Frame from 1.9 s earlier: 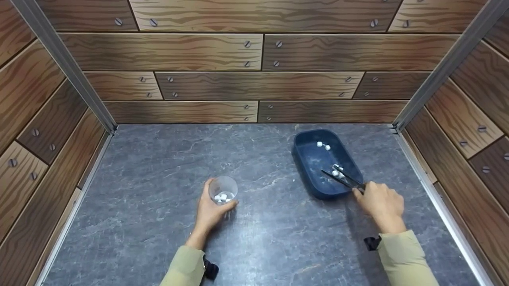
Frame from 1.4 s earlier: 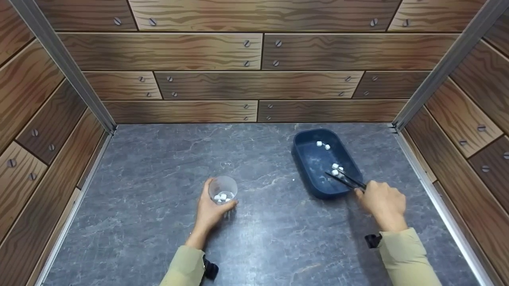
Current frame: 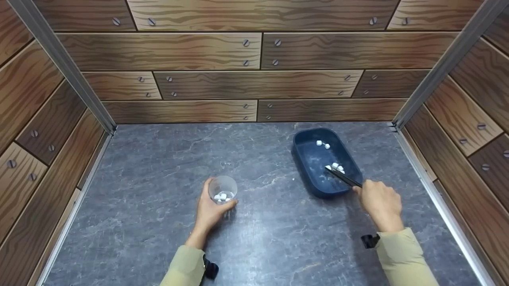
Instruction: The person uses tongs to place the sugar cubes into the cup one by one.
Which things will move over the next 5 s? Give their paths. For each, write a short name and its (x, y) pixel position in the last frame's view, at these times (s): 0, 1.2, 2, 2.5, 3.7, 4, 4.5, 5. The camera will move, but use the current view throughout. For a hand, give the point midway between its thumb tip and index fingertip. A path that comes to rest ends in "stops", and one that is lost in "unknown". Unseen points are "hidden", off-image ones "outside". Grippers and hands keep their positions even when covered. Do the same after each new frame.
metal tongs: (345, 178) (292, 180) (258, 197) (270, 197) (318, 182) (327, 182) (341, 180) (349, 180)
white sugar cube: (328, 168) (269, 167) hidden hidden hidden hidden hidden hidden
right hand: (364, 193) (317, 199) (283, 209) (292, 206) (337, 195) (345, 193) (358, 191) (366, 191)

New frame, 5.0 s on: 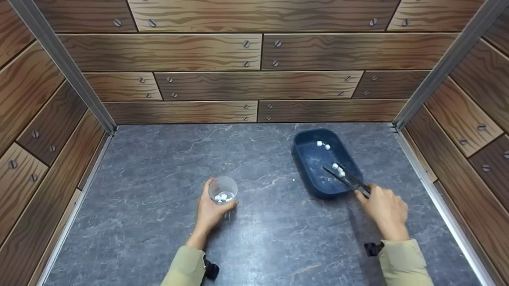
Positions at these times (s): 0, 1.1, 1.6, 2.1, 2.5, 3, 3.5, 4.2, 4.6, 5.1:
metal tongs: (349, 180) (346, 176) (345, 177) (345, 176) (344, 175) (341, 170) (321, 171) (269, 187) (257, 196) (282, 192)
white sugar cube: (335, 166) (335, 166) (332, 166) (329, 166) (327, 164) (323, 155) (300, 156) (242, 175) hidden hidden
right hand: (366, 192) (363, 191) (364, 189) (365, 189) (363, 191) (359, 183) (342, 185) (294, 202) (280, 207) (302, 203)

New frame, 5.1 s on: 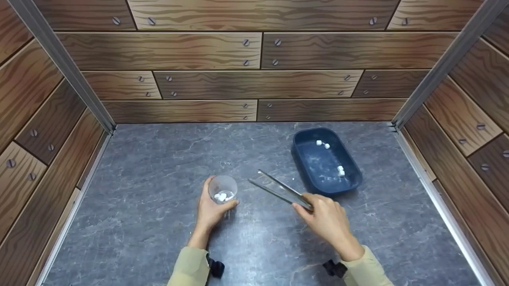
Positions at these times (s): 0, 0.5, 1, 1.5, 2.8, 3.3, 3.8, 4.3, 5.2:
metal tongs: (282, 191) (313, 185) (334, 181) (348, 181) (349, 177) (349, 177) (349, 177) (346, 176) (339, 175)
white sugar cube: (340, 168) (340, 168) (340, 168) (340, 168) (340, 168) (340, 168) (336, 169) (331, 168) (321, 161)
right hand: (302, 202) (329, 197) (351, 193) (363, 192) (368, 192) (367, 192) (368, 189) (366, 192) (356, 189)

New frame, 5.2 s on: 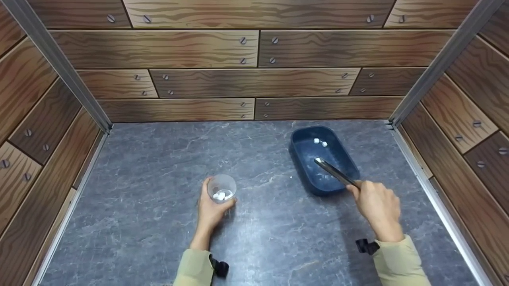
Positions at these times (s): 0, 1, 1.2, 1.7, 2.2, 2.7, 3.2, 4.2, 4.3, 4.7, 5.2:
metal tongs: (336, 173) (266, 189) (258, 193) (267, 192) (295, 186) (323, 180) (343, 177) (356, 178) (355, 178) stops
white sugar cube: (318, 160) (241, 179) (232, 183) (228, 192) stops
right hand: (354, 187) (293, 203) (285, 206) (290, 202) (315, 198) (342, 193) (360, 189) (374, 196) (373, 197) (370, 192) (369, 189)

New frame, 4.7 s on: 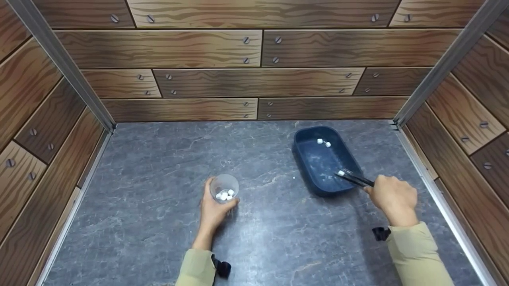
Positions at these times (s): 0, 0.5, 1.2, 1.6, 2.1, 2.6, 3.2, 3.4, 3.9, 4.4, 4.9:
metal tongs: (355, 179) (355, 178) (353, 178) (352, 177) (350, 177) (343, 174) (309, 174) (290, 177) (265, 184) (259, 188) (281, 179)
white sugar cube: (341, 172) (340, 172) (338, 170) (334, 168) (331, 165) (321, 161) (285, 160) (263, 165) (238, 173) hidden hidden
right hand: (374, 193) (373, 190) (373, 191) (372, 194) (371, 195) (361, 188) (332, 189) (315, 193) (292, 198) (283, 199) (303, 192)

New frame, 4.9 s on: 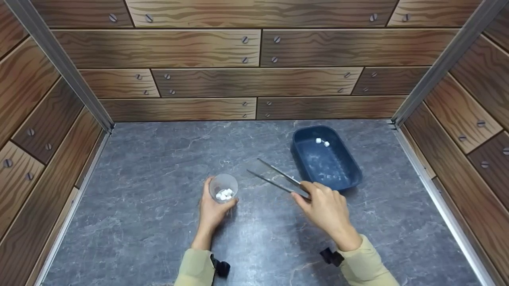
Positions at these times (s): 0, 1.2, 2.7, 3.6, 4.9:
metal tongs: (280, 179) (325, 161) (331, 150) (330, 149) (332, 153)
right hand: (302, 191) (342, 173) (350, 166) (345, 163) (349, 168)

